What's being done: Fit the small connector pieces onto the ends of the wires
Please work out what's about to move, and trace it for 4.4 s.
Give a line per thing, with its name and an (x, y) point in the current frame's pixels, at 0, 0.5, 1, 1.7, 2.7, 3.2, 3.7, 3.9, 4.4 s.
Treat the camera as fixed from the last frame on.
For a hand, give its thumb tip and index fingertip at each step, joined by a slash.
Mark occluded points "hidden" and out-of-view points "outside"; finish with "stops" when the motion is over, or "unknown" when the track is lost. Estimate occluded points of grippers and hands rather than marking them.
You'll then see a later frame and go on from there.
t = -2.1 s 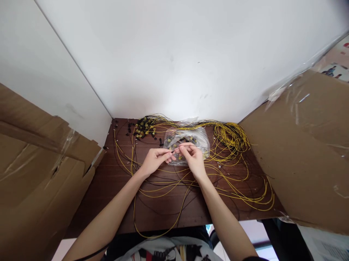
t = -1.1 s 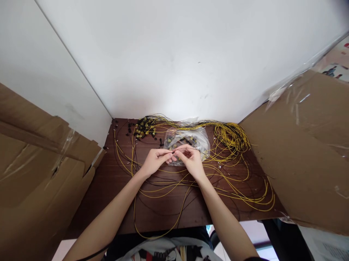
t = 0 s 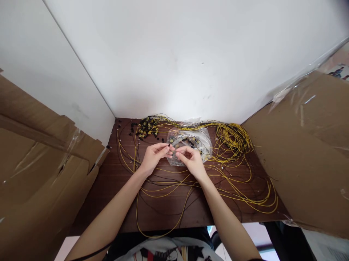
small black connector housing: (169, 146) (176, 151) stops
left hand: (170, 148)/(172, 147) (177, 155)/(177, 154) stops
right hand: (176, 154)/(175, 152) (181, 150)/(179, 151) (181, 150)/(180, 150) (180, 151)/(179, 150) (180, 150)/(180, 150) (178, 152)/(178, 151) (182, 149)/(181, 149) (183, 148)/(183, 149) (177, 150)/(176, 151)

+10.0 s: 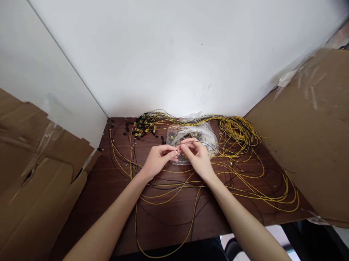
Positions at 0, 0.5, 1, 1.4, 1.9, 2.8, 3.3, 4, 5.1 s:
thin black wire: (198, 143) (197, 144) (197, 145) (196, 144) (197, 144) (197, 142) (203, 144) (203, 152) (205, 162)
small black connector housing: (178, 149) (177, 149) (177, 148) (177, 149) (178, 149) (176, 148) (170, 143) (171, 146) (173, 146)
left hand: (180, 153)/(180, 153) (180, 153)/(180, 153) (180, 153)/(181, 153) (180, 153)/(180, 153) (180, 153)/(180, 153) (179, 151)/(179, 150) (172, 144)/(173, 143) (175, 149)/(175, 145) (176, 150)/(175, 146)
right hand: (182, 145)/(181, 145) (180, 148)/(178, 149) (179, 149)/(178, 149) (179, 148)/(178, 148) (180, 148)/(179, 148) (182, 146)/(181, 143) (197, 141)/(199, 138) (193, 144)/(199, 148) (185, 149)/(182, 145)

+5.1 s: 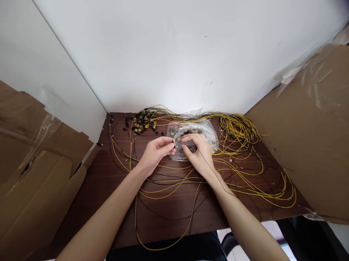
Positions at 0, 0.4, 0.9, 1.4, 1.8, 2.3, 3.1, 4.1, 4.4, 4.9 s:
thin black wire: (205, 158) (199, 140) (200, 139) (197, 143) (201, 151) (200, 148) (204, 165) (184, 184) stops
right hand: (185, 145)/(182, 142) (182, 143)/(179, 144) (184, 142)/(182, 142) (178, 147)/(177, 147) (179, 146)/(177, 147) (179, 147)/(176, 147) (180, 146)/(178, 147) (181, 148)/(179, 149) (181, 149)/(179, 151) (179, 147)/(179, 145)

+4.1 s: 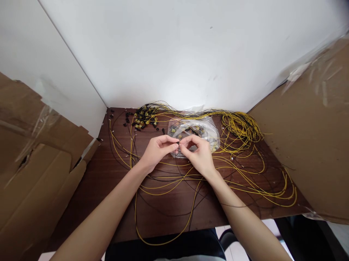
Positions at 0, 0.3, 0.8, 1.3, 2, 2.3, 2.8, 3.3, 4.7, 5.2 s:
small black connector housing: (179, 143) (177, 144) (178, 141) (173, 139) (175, 141) stops
left hand: (179, 147)/(179, 143) (179, 148)/(178, 144) (179, 146)/(179, 141) (175, 141)/(176, 138) (177, 144)/(178, 140) stops
right hand: (181, 145)/(180, 146) (181, 146)/(180, 148) (180, 144)/(180, 141) (191, 145)/(185, 144) (181, 145)/(183, 141) (179, 147)/(179, 146) (179, 146)/(181, 140) (178, 146)/(180, 143) (180, 145)/(179, 145) (180, 143)/(180, 141)

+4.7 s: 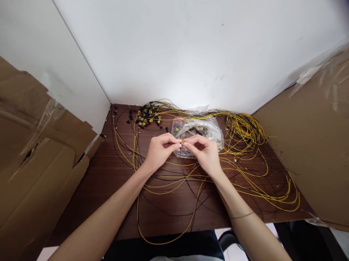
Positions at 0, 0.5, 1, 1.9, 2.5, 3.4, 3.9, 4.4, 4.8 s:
small black connector housing: (181, 143) (181, 141) (177, 136) (178, 137) (178, 137) (181, 141) (180, 143) stops
left hand: (182, 146)/(183, 144) (184, 145)/(184, 140) (178, 139)/(180, 136) (178, 139)/(180, 136) (179, 140)/(181, 136) (183, 145)/(181, 141) (183, 146)/(181, 145) (185, 147)/(181, 144) (184, 147)/(187, 138)
right hand: (185, 144)/(184, 144) (185, 142)/(185, 140) (192, 141)/(187, 141) (186, 147)/(180, 142) (189, 145)/(186, 145) (186, 143)/(183, 141) (185, 144)/(182, 144) (186, 143)/(181, 142) (193, 138)/(189, 134)

